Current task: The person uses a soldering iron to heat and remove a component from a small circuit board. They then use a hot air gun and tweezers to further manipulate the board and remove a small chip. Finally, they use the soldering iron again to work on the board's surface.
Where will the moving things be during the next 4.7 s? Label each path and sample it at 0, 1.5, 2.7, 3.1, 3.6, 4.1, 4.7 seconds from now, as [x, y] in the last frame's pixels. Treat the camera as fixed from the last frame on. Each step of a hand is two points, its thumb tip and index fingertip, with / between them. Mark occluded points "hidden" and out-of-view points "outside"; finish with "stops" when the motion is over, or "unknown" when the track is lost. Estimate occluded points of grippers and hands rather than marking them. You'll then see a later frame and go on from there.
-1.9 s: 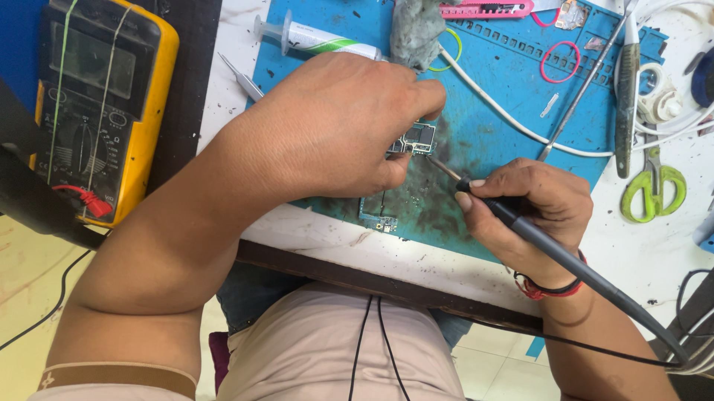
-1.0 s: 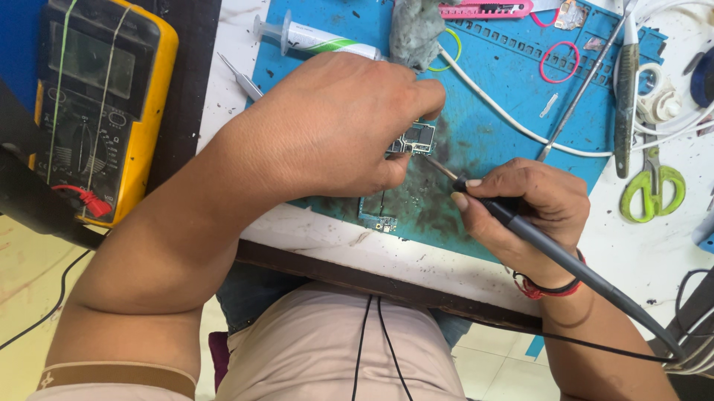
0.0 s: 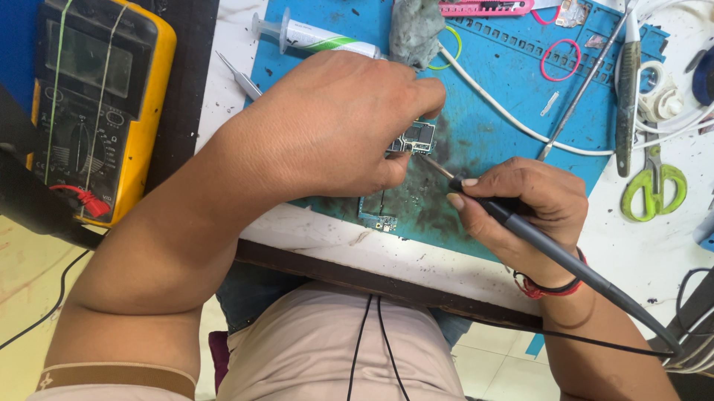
soldering iron with dark grey handle: [522, 228] [539, 231] [473, 253] [466, 255] [460, 258] stops
right hand: [457, 198]/[475, 186] [478, 192]/[494, 188] [439, 208]/[458, 207] [430, 211]/[451, 211] stops

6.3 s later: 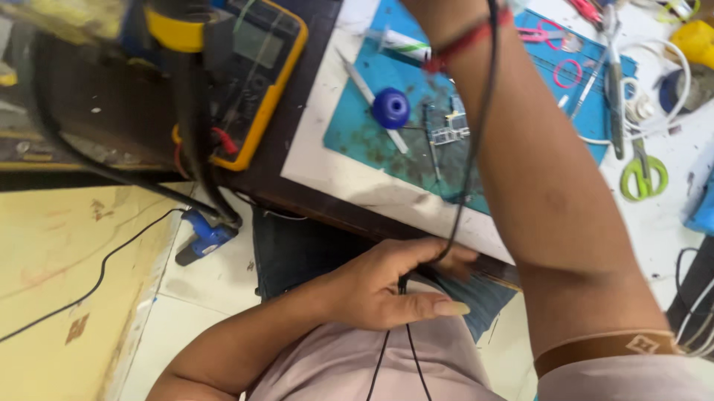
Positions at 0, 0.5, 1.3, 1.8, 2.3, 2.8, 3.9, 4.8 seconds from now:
small L-shaped circuit board: [448, 131] [448, 131] [448, 131] [463, 117] [460, 113] [459, 114] [452, 117] [450, 119]
white and grey toothbrush: [614, 84] [614, 84] [630, 62] [695, 39] [531, 116] [510, 129] [515, 131] [511, 137]
left hand: [441, 290]/[460, 252] [236, 210]/[178, 162] [438, 173]/[437, 135] [453, 150]/[454, 109] [457, 155]/[452, 112] [454, 158]/[449, 116] [455, 158]/[445, 117] [452, 159]/[442, 117]

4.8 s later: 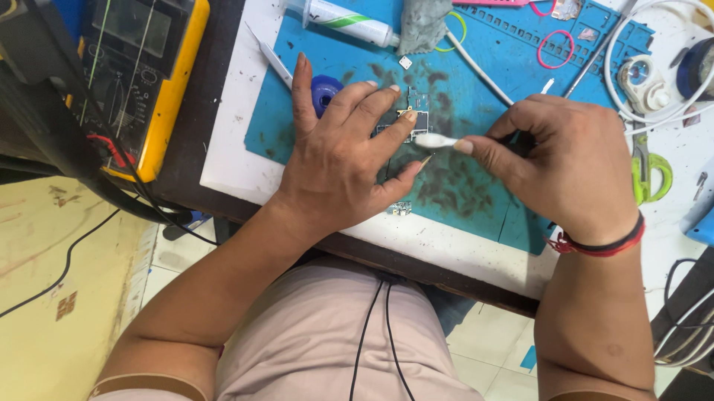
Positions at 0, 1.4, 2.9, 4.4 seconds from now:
white and grey toothbrush: [485, 145] [483, 146] [491, 154] [630, 111]
left hand: [417, 167]/[408, 120] [420, 171]/[408, 123] [420, 171]/[412, 122] [400, 227]/[402, 152]
right hand: [463, 150]/[498, 142] [461, 154]/[496, 145] [471, 155]/[504, 147] outside

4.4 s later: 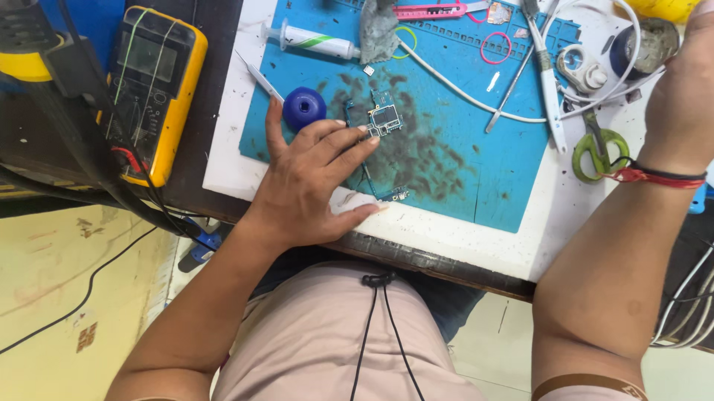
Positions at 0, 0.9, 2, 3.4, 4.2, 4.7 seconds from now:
small L-shaped circuit board: [379, 120] [373, 115] [373, 115] [399, 90] [401, 76] [401, 76]
metal tweezers: [271, 91] [275, 107] [303, 140] [462, 126] [572, 74] [500, 137]
black and yellow hot air gun: [45, 91] [45, 91] [45, 91] [45, 91] [25, 91] [32, 94]
left hand: [381, 208]/[373, 138] [239, 105]/[250, 93] [318, 151]/[309, 114] [396, 175]/[375, 94] [94, 160]/[62, 142] [113, 154]/[48, 119]
right hand: [700, 3]/outside [613, 27]/[621, 15] [424, 136]/[425, 113] [450, 140]/[451, 126] [575, 44]/[518, 63] [465, 137]/[463, 139]

